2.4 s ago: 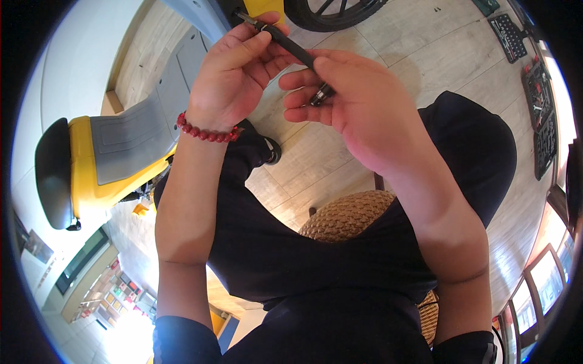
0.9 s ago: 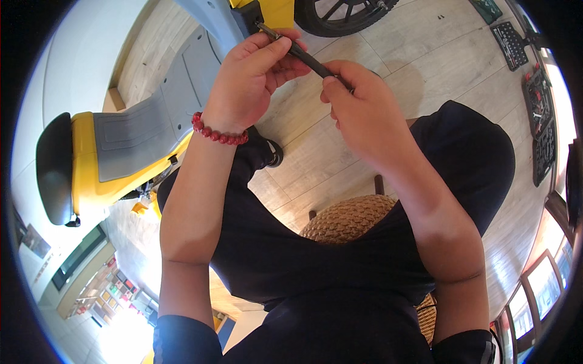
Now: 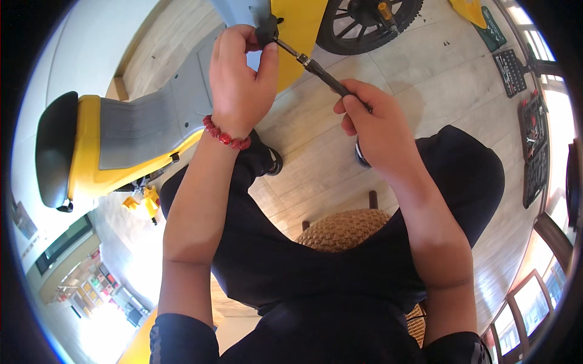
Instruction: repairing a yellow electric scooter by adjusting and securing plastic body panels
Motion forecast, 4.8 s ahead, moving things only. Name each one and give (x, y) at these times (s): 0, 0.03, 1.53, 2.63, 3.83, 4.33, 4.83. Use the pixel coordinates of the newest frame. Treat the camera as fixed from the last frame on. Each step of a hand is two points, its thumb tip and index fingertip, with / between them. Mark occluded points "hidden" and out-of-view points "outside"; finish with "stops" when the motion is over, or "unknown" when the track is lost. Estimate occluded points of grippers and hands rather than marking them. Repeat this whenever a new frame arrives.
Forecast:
black-handled ratchet driver: (324, 76) (323, 76) (181, 123) (154, 129) stops
small black plastic cover: (266, 31) (264, 32) (121, 131) (123, 127) (131, 109) (193, 83) (235, 78)
left hand: (271, 48)/(259, 34) (269, 49)/(258, 34) (126, 119)/(131, 113) (132, 110)/(141, 102) (146, 100)/(155, 90) (211, 88)/(218, 81) (250, 88)/(250, 88)
right hand: (346, 99)/(337, 89) (346, 100)/(336, 90) (250, 89)/(253, 83) (263, 85)/(268, 78) (235, 63)/(246, 57) (211, 76)/(218, 69) (246, 90)/(253, 87)

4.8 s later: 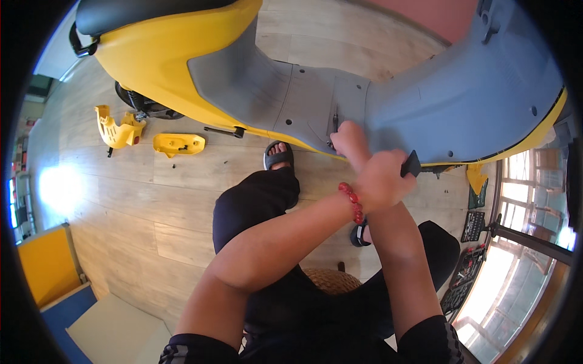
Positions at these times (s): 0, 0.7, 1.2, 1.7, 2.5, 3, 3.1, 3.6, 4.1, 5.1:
black-handled ratchet driver: (334, 126) (334, 126) (333, 122) (327, 124) (302, 124) (308, 120) (306, 127) (299, 133) (286, 132) (264, 128)
small black plastic cover: (412, 165) (426, 164) (429, 160) (431, 160) (430, 158) (431, 157) (431, 158) (432, 158) (431, 157) (432, 152)
left hand: (409, 175)/(397, 168) (420, 176)/(411, 175) (421, 172)/(414, 171) stops
right hand: (335, 136)/(339, 138) (336, 128)/(342, 131) (348, 124)/(353, 117) (349, 125)/(350, 119) (330, 126)/(327, 115) (336, 124)/(331, 116) (339, 126)/(333, 119) (332, 130)/(324, 121) (317, 127)/(312, 121) (297, 122)/(292, 113)

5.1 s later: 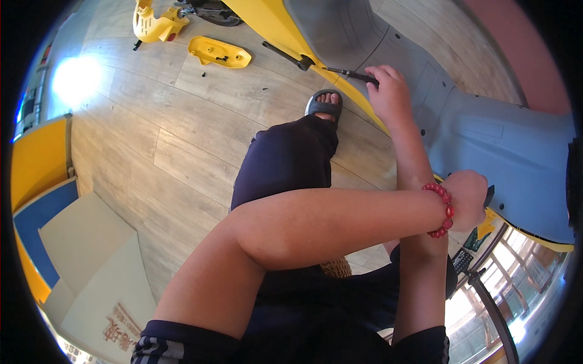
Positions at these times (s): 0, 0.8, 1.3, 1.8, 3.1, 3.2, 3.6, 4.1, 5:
black-handled ratchet driver: (357, 76) (356, 73) (352, 73) (355, 74) (388, 94) stops
small black plastic cover: (489, 196) (488, 194) (486, 190) (490, 191) (469, 236) (471, 234) (477, 231) (480, 233) (464, 215)
left hand: (475, 207)/(469, 201) (473, 203)/(468, 197) (471, 203)/(464, 198) (475, 204)/(469, 198) (459, 223)/(460, 216) (460, 220)/(462, 214) (467, 215)/(471, 209) (470, 210)/(475, 208) (458, 198)/(455, 198)
right hand: (370, 84)/(369, 72) (369, 78)/(368, 70) (362, 77)/(360, 71) (366, 78)/(365, 66) (464, 230)/(459, 219) (466, 228)/(460, 218) (474, 220)/(467, 213) (478, 224)/(477, 207) (458, 210)/(455, 210)

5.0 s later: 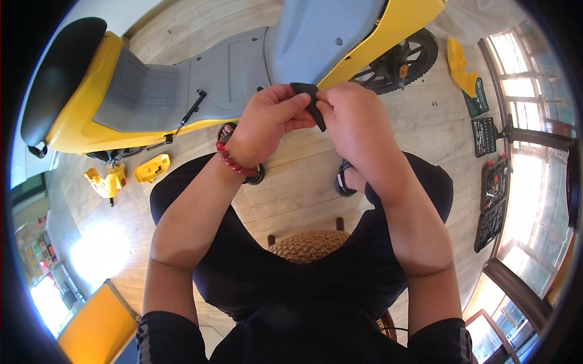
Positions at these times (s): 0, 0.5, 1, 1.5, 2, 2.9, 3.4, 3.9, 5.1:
small black plastic cover: (310, 102) (301, 120) (241, 82) (266, 78) (231, 82) (233, 90) (235, 89) stops
small metal clip: hidden hidden (325, 102) (349, 85) hidden hidden hidden hidden hidden
left hand: (302, 96)/(313, 97) (299, 111)/(307, 116) (241, 80)/(245, 71) (262, 70)/(272, 61) (230, 74)/(231, 74) (232, 82)/(223, 85) (329, 52)/(304, 7) (363, 47)/outside outside
right hand: (323, 102)/(326, 105) (314, 120)/(320, 116) (326, 102)/(325, 103) (359, 77)/(339, 79) (380, 95)/(360, 94) (378, 87)/(357, 89) (411, 56)/(407, 60) (447, 37)/(443, 39) (380, 25)/(383, 30)

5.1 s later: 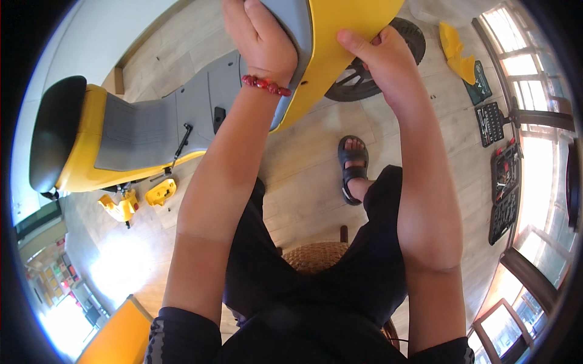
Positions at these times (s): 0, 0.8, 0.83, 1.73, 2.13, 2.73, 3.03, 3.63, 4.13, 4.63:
yellow scooter front panel: (351, 16) (346, 15) (346, 17) (325, 58) (325, 65) (347, 17) outside hidden hidden hidden
left hand: (268, 0)/outside (254, 8)/outside (254, 8)/outside (301, 83)/(275, 43) (297, 76)/(274, 40) (297, 80)/(276, 43) (285, 75)/(267, 38) outside unknown
right hand: (334, 34)/(347, 35) (331, 44)/(342, 32) (332, 43)/(344, 31) (331, 37)/(338, 21) (327, 28)/(337, 17) (308, 51)/(327, 32) (306, 57)/(330, 29) (308, 64)/(345, 29) (305, 66)/(351, 30) (303, 66)/(353, 31)

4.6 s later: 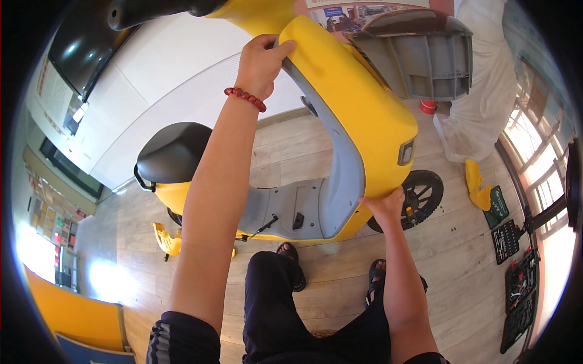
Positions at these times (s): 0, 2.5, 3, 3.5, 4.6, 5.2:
yellow scooter front panel: (355, 105) (406, 111) (407, 102) (405, 109) (404, 131) (362, 214)
right hand: (361, 201)/(392, 183) (368, 193)/(394, 177) (370, 192)/(394, 175) (369, 192)/(393, 174) (391, 187)/(398, 183) (382, 181)/(385, 180)

